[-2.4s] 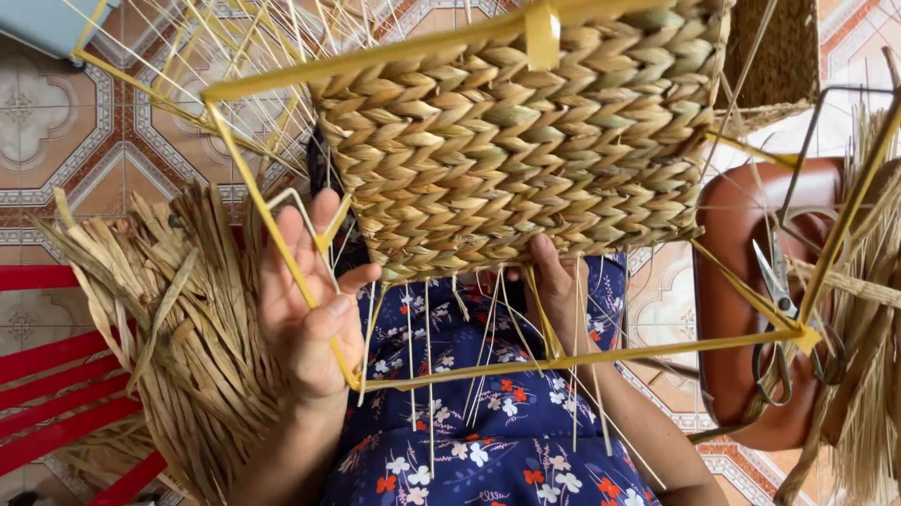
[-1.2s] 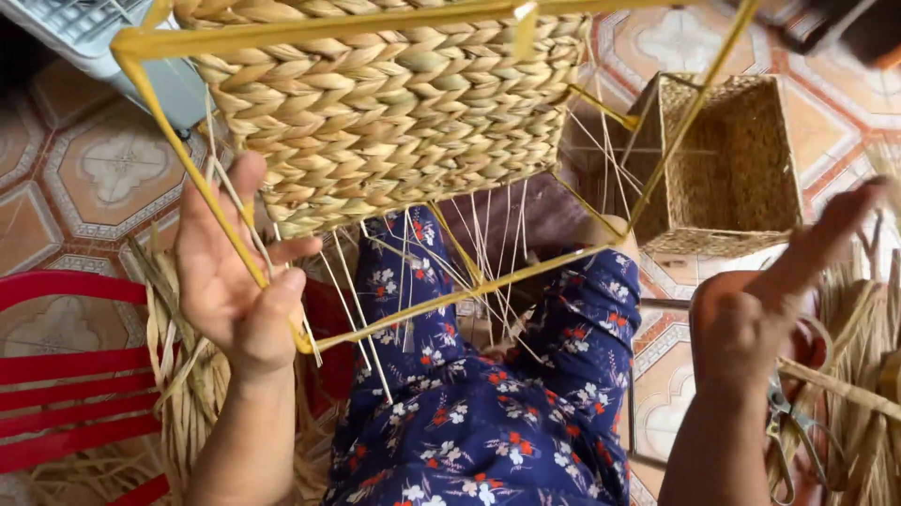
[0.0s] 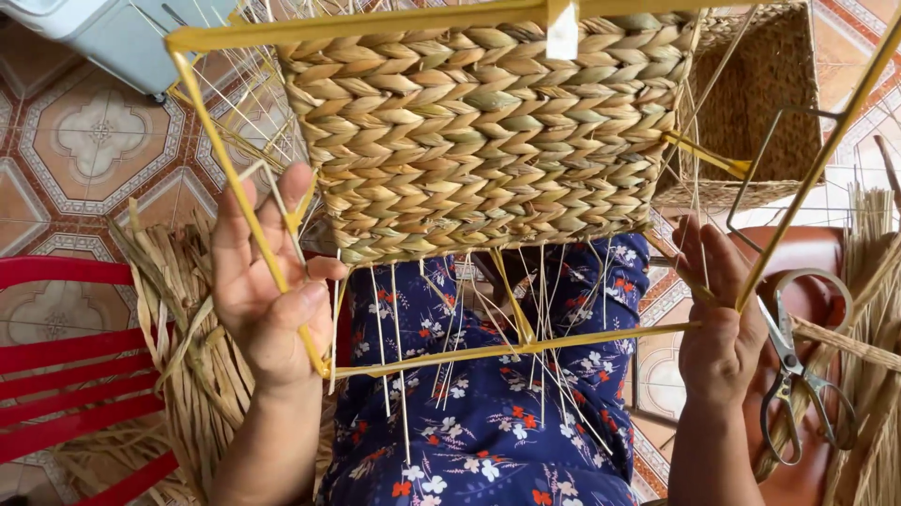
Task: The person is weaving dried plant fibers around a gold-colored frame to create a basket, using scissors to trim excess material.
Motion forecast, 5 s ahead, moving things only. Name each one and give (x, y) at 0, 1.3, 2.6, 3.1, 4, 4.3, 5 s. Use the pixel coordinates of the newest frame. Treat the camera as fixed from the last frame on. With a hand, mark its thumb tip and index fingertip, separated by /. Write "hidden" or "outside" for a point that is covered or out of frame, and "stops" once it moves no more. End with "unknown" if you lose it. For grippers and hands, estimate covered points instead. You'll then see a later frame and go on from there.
partly woven gold basket frame: (486, 155) (499, 212) (532, 152) (526, 157) (514, 161) (499, 156) (531, 173)
left hand: (313, 282)/(244, 188) (332, 285)/(284, 197) (358, 113)/(373, 79) (375, 152)/(369, 130) (465, 232)/(487, 201) (468, 235)/(481, 203) (213, 143)/(218, 145)
right hand: (732, 317)/(718, 233) (693, 338)/(662, 289) (761, 91)/(718, 104) (678, 86)/(655, 103) (706, 191)/(695, 172) (681, 217)/(654, 189) (695, 239)/(658, 225)

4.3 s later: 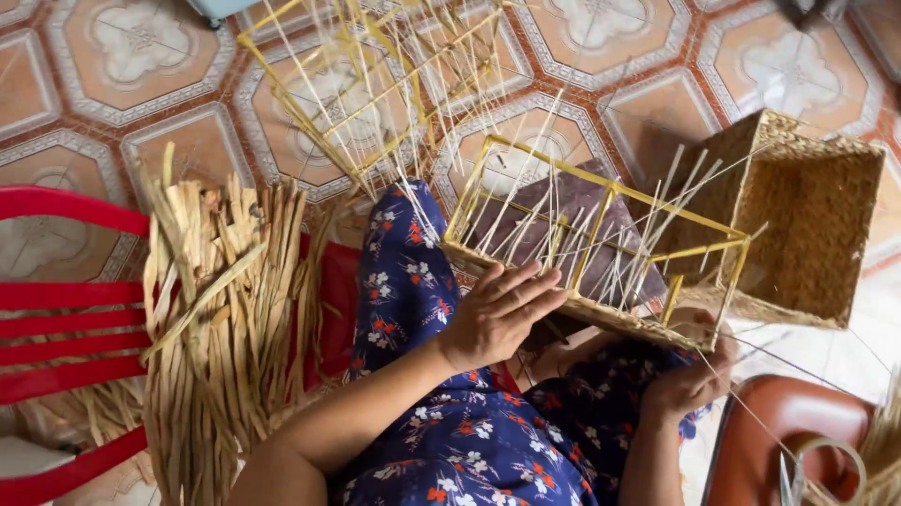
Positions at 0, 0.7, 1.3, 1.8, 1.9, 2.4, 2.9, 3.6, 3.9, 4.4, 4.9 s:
partly woven gold basket frame: (591, 250) (567, 261) (578, 281) (601, 276) (643, 272) outside (867, 225) (810, 229) (797, 241) (784, 270) (784, 270)
bare gold frame with white strings: (352, 91) (352, 91) (394, 55) (445, 22) (442, 2) (499, 54) (600, 215) (578, 225) (601, 224) (672, 220) (650, 243)
left hand: (533, 306)/(563, 289) (292, 113)/(293, 113) (324, 93)/(320, 91) (341, 12)/outside (299, 13)/outside (303, 96)/(313, 86) (400, 228)/(425, 215) (419, 258)/(440, 252) (438, 261)/(456, 253) (468, 232)/(488, 222) (463, 205)/(483, 192)
right hand: (731, 357)/(709, 317) (736, 380)/(702, 351) (726, 372)/(709, 343) (749, 381)/(743, 370) (800, 399)/(789, 385) outside outside (798, 240)/(802, 249) (784, 238)/(810, 234) (752, 287)/(744, 269) (763, 322)/(759, 295)

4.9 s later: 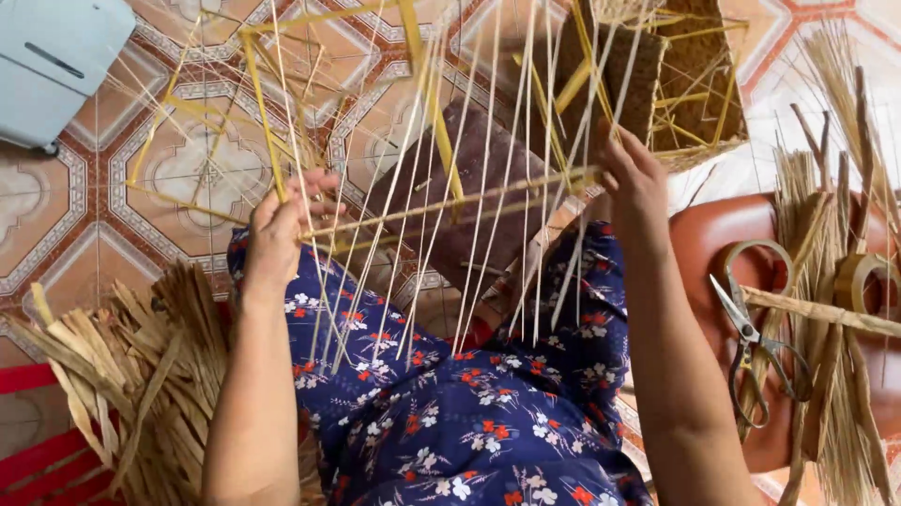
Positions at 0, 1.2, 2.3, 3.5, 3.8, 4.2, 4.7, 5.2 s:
bare gold frame with white strings: (429, 134) (461, 187) (519, 178) stops
metal scissors: (750, 337) (750, 337) (750, 337) (883, 322) outside outside outside outside
thin, nearly empty tape roll: (756, 273) (756, 273) (756, 273) (839, 267) outside outside outside outside
flat dried fiber strip: (831, 313) (831, 313) outside outside stops
left hand: (305, 197)/(319, 175) (274, 263)/(265, 238) (427, 261)/(420, 232) (630, 343)/(648, 334) (626, 348)/(640, 341) (621, 352)/(636, 345) (616, 354)/(629, 347) (612, 351)/(626, 342)
right hand: (616, 147)/(606, 126) (600, 222)/(596, 202) outside (803, 308)/(826, 300) (869, 313)/(893, 308) (864, 330)/(900, 322) (771, 330)/(805, 321) (853, 325)/(867, 325)

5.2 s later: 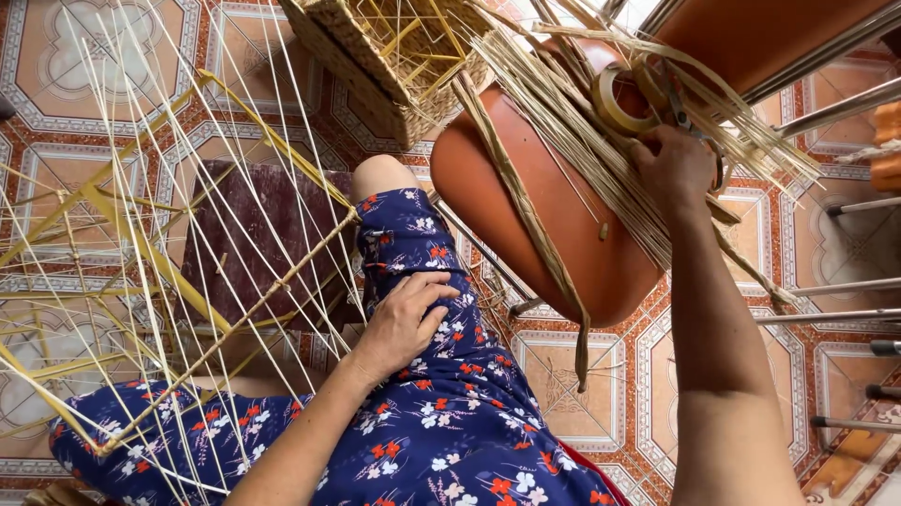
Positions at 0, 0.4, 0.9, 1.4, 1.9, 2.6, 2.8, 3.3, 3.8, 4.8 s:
bundle of thin dried strips: (563, 126) (563, 126) (536, 157) (540, 154) (564, 137) (748, 51) (807, 12) outside outside (15, 234)
left hand: (445, 310)/(451, 295) (441, 306)/(449, 292) (441, 304)/(448, 290) (442, 304)/(449, 291) (443, 306)/(451, 291) (440, 307)/(449, 292) (441, 308)/(449, 293) (438, 303)/(446, 291) (451, 295)/(461, 278) (291, 310)/(323, 311)
right hand: (630, 147)/(642, 139) (605, 183)/(613, 173) (616, 182)/(609, 176) (541, 198)/(571, 175) (587, 160)/(583, 174) (689, 80)/(673, 64) (696, 68)/(673, 74) (659, 38)/(638, 45) (628, 41)/(605, 62) (331, 225)/(315, 201)

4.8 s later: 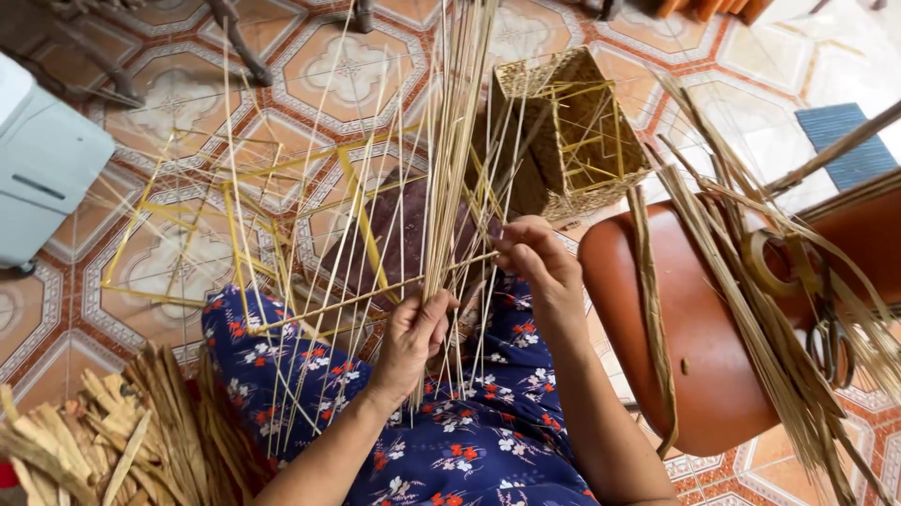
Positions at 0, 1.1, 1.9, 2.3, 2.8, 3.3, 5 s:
bundle of thin dried strips: (450, 162) (442, 203) (444, 191) (473, 201) (487, 196) (471, 188) (416, 177)
single thin fiber strand: (493, 242) (676, 310) (642, 273) (500, 218) (505, 225) (504, 233) (673, 254)
left hand: (441, 299)/(459, 314) (423, 322)/(440, 328) (422, 315)/(440, 324) (438, 325)/(456, 326) (443, 329)/(459, 331) (434, 323)/(454, 330) (399, 312)/(415, 325)
right hand: (515, 250)/(506, 228) (802, 255)/(753, 259) (703, 220)/(672, 236) (516, 218)/(508, 206) (522, 207)/(519, 205) (531, 209)/(525, 215) (849, 188)/(809, 202)

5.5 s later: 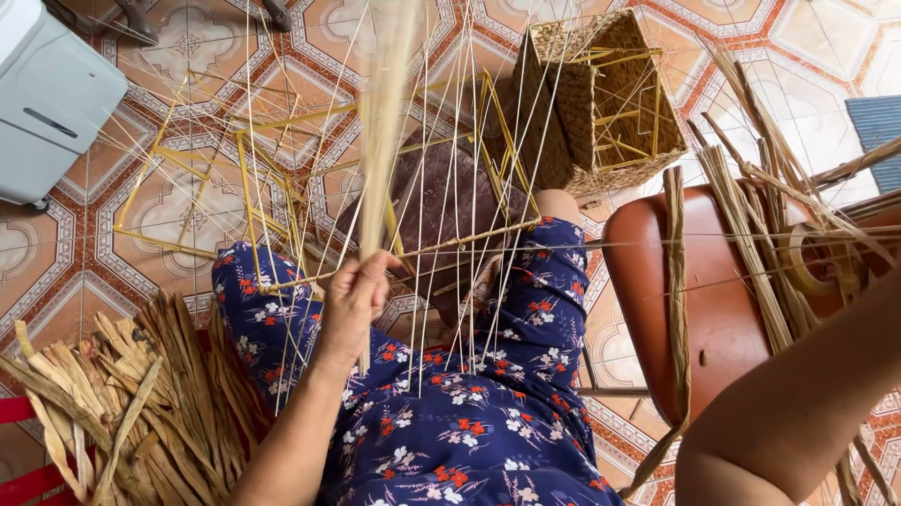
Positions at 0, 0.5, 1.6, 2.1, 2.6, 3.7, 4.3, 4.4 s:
bundle of thin dried strips: (383, 141) (321, 123) (565, 143) (513, 137) (521, 182) (511, 164) (426, 145) (435, 151)
single thin fiber strand: (712, 239) (721, 240) (802, 111) (685, 216) (574, 165) (538, 214) (728, 223) (725, 237)
left hand: (379, 260)/(398, 273) (359, 238)/(382, 252) (518, 258)/(537, 287) (440, 255)/(471, 273) (428, 289)/(459, 297) (428, 290)/(457, 300) (385, 272)/(406, 290) (390, 271)/(410, 286)

